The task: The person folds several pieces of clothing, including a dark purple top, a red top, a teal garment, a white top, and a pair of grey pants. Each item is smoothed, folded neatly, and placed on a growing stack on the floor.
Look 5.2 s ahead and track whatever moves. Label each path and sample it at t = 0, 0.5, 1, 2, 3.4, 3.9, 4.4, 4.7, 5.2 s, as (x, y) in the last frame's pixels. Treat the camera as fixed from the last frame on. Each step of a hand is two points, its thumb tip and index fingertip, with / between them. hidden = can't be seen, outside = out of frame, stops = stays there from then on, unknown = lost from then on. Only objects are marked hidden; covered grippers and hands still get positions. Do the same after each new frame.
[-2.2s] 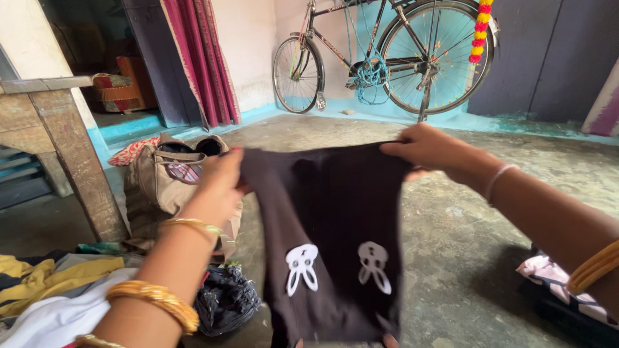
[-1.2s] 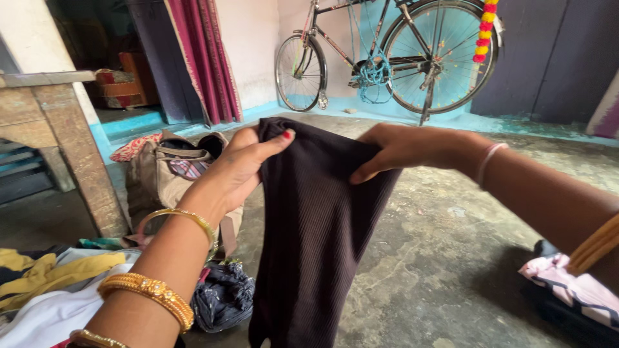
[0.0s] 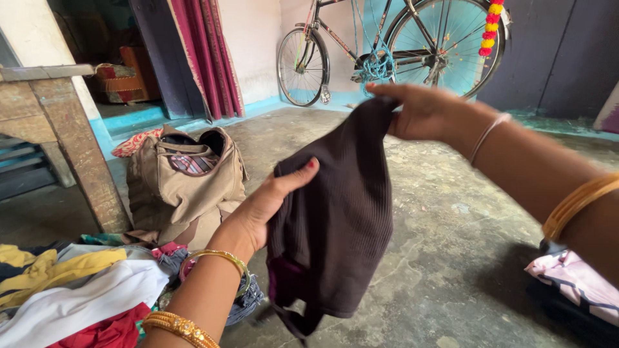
dark purple ribbed top: (334, 213) (329, 222) (322, 227) (343, 225) (388, 196) (323, 202) (336, 226) (307, 227) (354, 198)
left hand: (312, 165)/(322, 171) (290, 171)/(295, 183) (317, 218)/(304, 178) (331, 202)/(314, 176) (264, 225)/(263, 234) (227, 206)/(291, 209) (289, 200)/(313, 208) (305, 210)/(302, 206) (337, 187)/(329, 177)
right hand: (368, 84)/(370, 98) (358, 180)/(359, 166) (343, 205)/(341, 176) (347, 215)/(330, 194) (391, 174)/(380, 164) (358, 158)/(358, 164) (342, 196)/(348, 184) (315, 209)/(305, 210) (368, 216)/(372, 200)

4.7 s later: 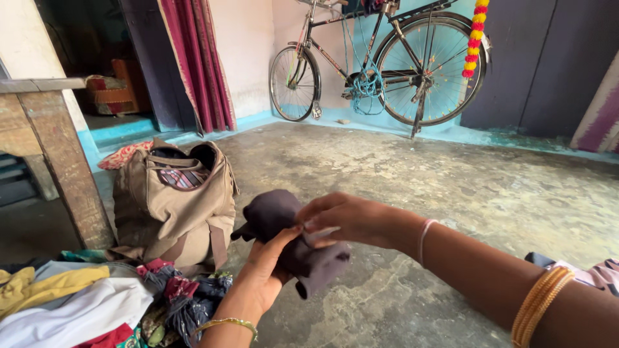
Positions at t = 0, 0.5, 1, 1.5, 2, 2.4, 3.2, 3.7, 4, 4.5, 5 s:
dark purple ribbed top: (295, 242) (342, 212) (475, 205) outside outside outside outside outside outside hidden hidden
left hand: (293, 224)/(290, 220) (325, 201)/(317, 191) (422, 202)/(399, 188) (542, 218)/(524, 202) outside outside outside outside (609, 278)/(593, 192) (321, 211)/(307, 146) outside
right hand: (304, 223)/(294, 223) (356, 230)/(359, 214) (477, 194)/(495, 180) outside outside outside outside outside (579, 261)/(594, 205) (320, 189)/(319, 164) (101, 286)/(109, 240)

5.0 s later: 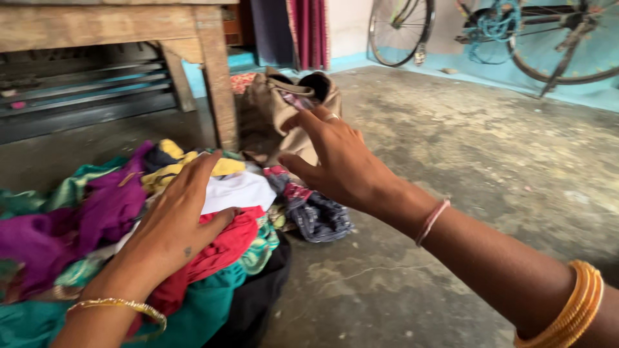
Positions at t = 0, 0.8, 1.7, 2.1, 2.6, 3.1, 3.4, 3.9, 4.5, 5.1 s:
red top with black trim: (215, 249) (192, 248) (367, 273) (393, 253) (347, 219) (370, 249) (389, 270) (355, 235) (338, 207) (394, 131)
left hand: (232, 212)/(215, 150) (197, 276)/(196, 268) (380, 197)/(377, 190) (407, 156)/(398, 147) (310, 146)/(305, 136) (338, 188)/(338, 181) (420, 221)/(399, 209) (371, 158)/(376, 158) (293, 111)/(304, 117) outside/(283, 11)
right hand: (284, 161)/(289, 129) (268, 212)/(270, 184) (401, 198)/(387, 181) (439, 212)/(423, 185) (463, 195)/(475, 196) (443, 178)/(439, 176) (427, 190)/(425, 174) (392, 232)/(384, 230) (435, 262)/(433, 253) (567, 87)/(563, 62)

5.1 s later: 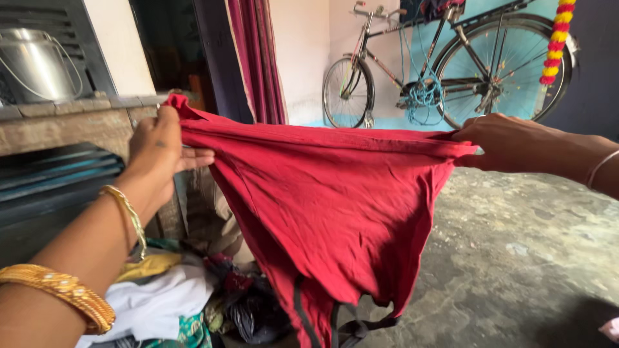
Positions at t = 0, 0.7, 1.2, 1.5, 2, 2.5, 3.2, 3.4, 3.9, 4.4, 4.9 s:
red top with black trim: (329, 208) (346, 201) (329, 223) (346, 189) (338, 201) (354, 208) (340, 178) (340, 150) (342, 235) (340, 209) (350, 196)
left hand: (170, 106)/(188, 123) (190, 109)/(202, 97) (186, 106)/(187, 104) (171, 94)/(189, 101) (204, 111)/(204, 108) (176, 143)/(187, 141) (81, 65)/(105, 53) (62, 51)/(63, 50) (283, 101)/(295, 99) (335, 118)/(341, 109) (268, 108)/(286, 93)
right hand: (459, 163)/(453, 141) (475, 103)/(471, 104) (473, 121)/(466, 129) (480, 98)/(475, 98) (474, 94)/(476, 102) (532, 89)/(520, 82) (566, 14)/(535, 15) outside/(522, 16) (376, 123)/(367, 120) (355, 99)/(360, 61) (401, 137)/(397, 117)

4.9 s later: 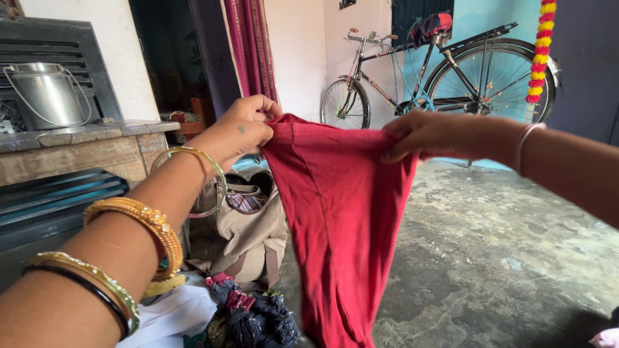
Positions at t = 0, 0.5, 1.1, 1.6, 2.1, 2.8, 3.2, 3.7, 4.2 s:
red top with black trim: (343, 213) (351, 207) (336, 244) (347, 232) (356, 253) (340, 264) (352, 260) (342, 275) (340, 275)
left hand: (267, 135)/(283, 121) (341, 118)/(322, 123) (297, 140)/(262, 141) (320, 235)/(299, 260) (333, 234)/(319, 206) (311, 199)/(269, 179) (304, 213)/(287, 192) (313, 231)/(301, 207) (306, 231)/(299, 206)
right hand: (387, 158)/(384, 140) (383, 97)/(372, 95) (355, 178)/(339, 182) (352, 166)/(337, 177) (369, 154)/(356, 186) (381, 204)/(373, 192) (368, 206)/(360, 190) (373, 219)/(360, 201) (381, 232)/(381, 222)

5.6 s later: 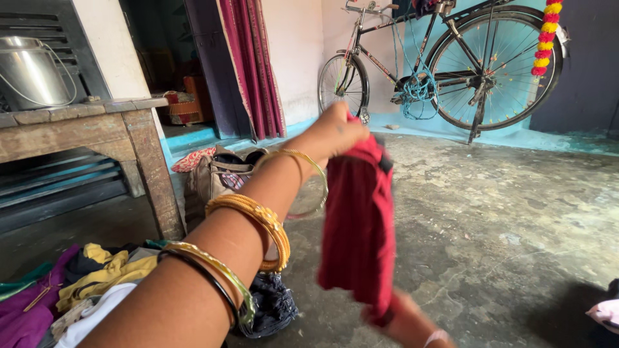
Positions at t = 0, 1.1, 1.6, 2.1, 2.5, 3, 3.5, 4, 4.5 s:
red top with black trim: (358, 222) (380, 314) (364, 319) (371, 330) outside outside outside outside outside
left hand: (366, 132)/(356, 127) (276, 316)/(270, 264) (288, 308)/(276, 257) (353, 289)/(345, 258) (372, 325)/(338, 282) (280, 284)/(255, 281) (267, 291)/(288, 295) (278, 320)/(313, 320) (271, 325)/(307, 324)
right hand: (375, 279)/(358, 280) (409, 280)/(387, 269) (417, 289)/(395, 267) (375, 297)/(358, 272) (364, 325)/(336, 298) (362, 321)/(339, 312) (357, 302)/(344, 304) (302, 320)/(320, 312) (340, 324)/(351, 319)

